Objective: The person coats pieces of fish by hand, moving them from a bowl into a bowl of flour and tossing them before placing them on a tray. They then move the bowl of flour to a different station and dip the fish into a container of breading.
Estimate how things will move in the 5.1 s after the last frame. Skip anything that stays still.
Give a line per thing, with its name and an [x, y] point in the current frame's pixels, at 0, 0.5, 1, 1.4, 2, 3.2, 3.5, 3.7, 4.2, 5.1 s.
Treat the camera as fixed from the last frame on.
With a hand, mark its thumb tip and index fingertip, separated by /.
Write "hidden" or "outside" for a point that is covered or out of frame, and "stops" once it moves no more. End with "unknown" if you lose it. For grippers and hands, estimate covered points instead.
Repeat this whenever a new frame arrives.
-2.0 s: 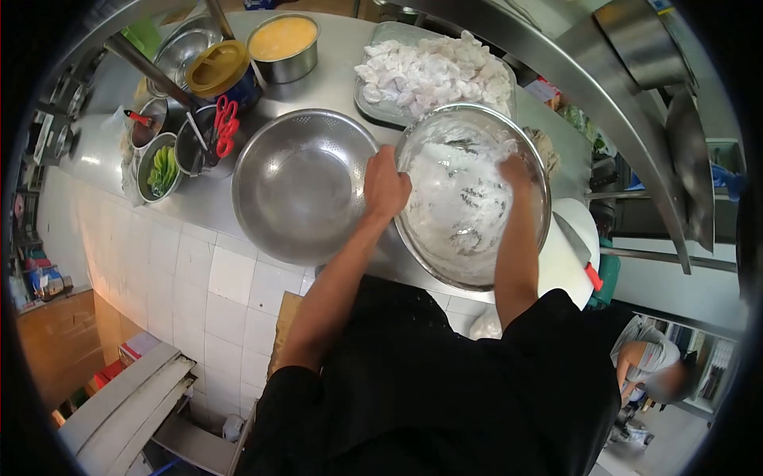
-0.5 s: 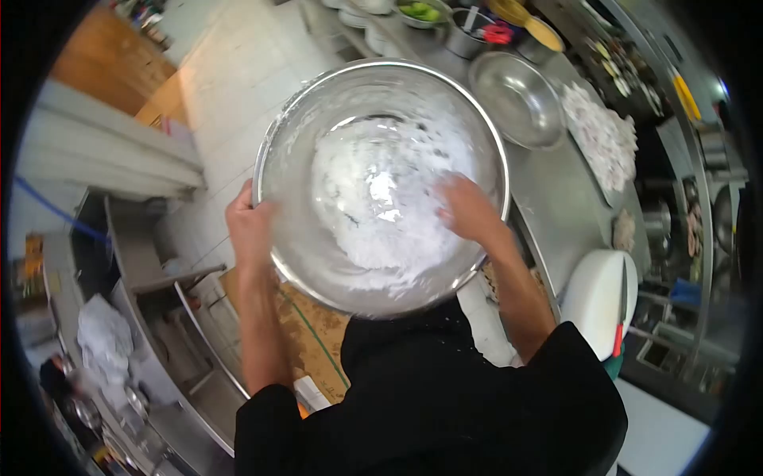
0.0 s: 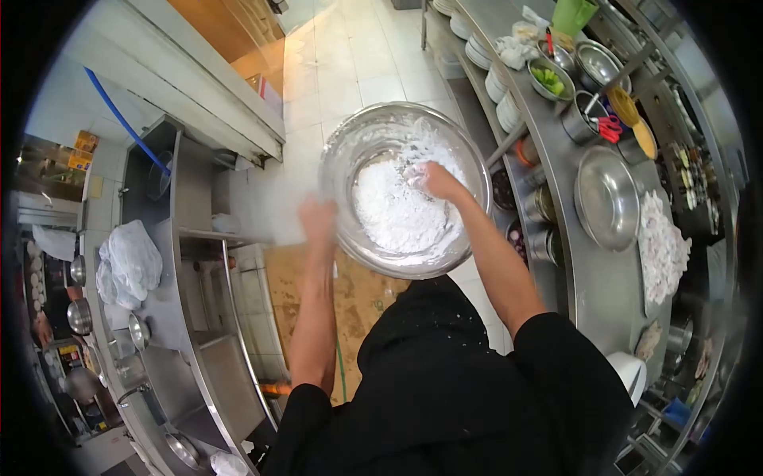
large steel bowl with flour: [404, 190] [376, 162] [339, 77] [334, 20] outside outside outside outside outside outside
left hand: [331, 204]/[332, 196] [318, 192]/[318, 189] [297, 110]/[295, 110] [294, 49]/[293, 48] outside outside outside outside outside outside
right hand: [415, 182]/[411, 174] [402, 135]/[396, 131] [355, 52]/[346, 50] [335, 23]/[340, 22] outside outside outside outside outside outside

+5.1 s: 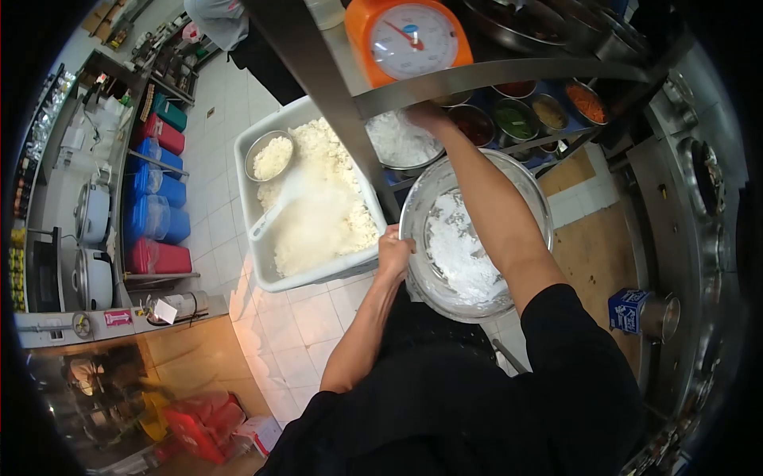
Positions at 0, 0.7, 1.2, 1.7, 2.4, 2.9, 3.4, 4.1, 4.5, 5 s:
large steel bowl with flour: [475, 233] [485, 240] [514, 258] [527, 259] [536, 263] [510, 242] [535, 248] [521, 246] [536, 261] [512, 266]
left hand: [413, 244]/[410, 230] [418, 242]/[420, 229] [442, 259]/[449, 246] [454, 254]/[460, 243] [468, 254]/[475, 246] [445, 237]/[447, 217] [462, 241]/[471, 232] [456, 239]/[459, 219] [487, 255]/[495, 247] [464, 261]/[473, 251]
right hand: [402, 108]/[401, 100] [488, 178]/[491, 176] [493, 256]/[491, 252] [545, 214]/[536, 214] [534, 212]/[524, 206] [545, 227]/[540, 217] [523, 227]/[516, 222] [523, 259]/[525, 251] [494, 265]/[500, 264] [467, 235]/[455, 233]

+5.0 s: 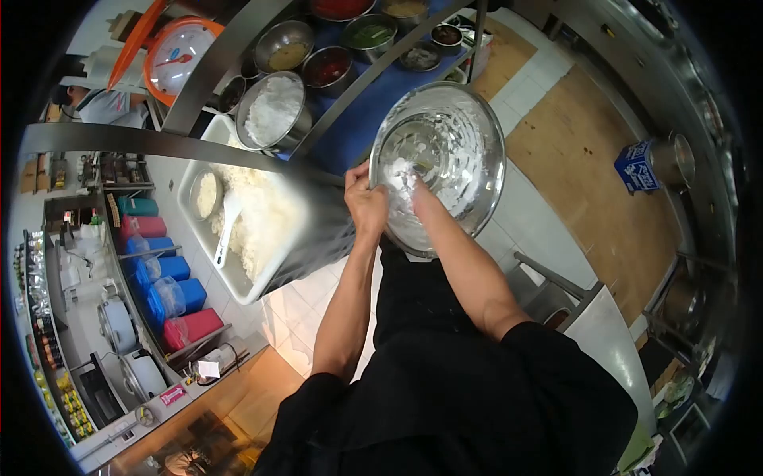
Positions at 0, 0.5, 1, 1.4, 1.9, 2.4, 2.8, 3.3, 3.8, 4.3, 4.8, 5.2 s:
large steel bowl with flour: [436, 168] [388, 156] [376, 157] [375, 162] [392, 156] [421, 140] [437, 141] [429, 151] [427, 155] [436, 163] [420, 172] [408, 171]
left hand: [380, 189]/[384, 175] [331, 190]/[328, 183] [327, 191]/[326, 181] [329, 192]/[330, 181] [333, 191]/[332, 182] [342, 174]/[347, 162] [355, 173]/[358, 162] [351, 178]/[351, 158] [353, 186]/[359, 172] [384, 182]/[389, 169] [368, 186]/[372, 177] [348, 193]/[348, 179]
right hand: [393, 163]/[379, 167] [343, 155]/[344, 156] [267, 81]/[268, 78] [249, 106]/[255, 96] [364, 127]/[359, 123] [464, 120]/[458, 114] [459, 120]/[442, 124] [424, 153]/[418, 148] [452, 149]/[449, 144] [421, 189]/[415, 182] [375, 162]/[360, 159] [403, 150]/[401, 153]

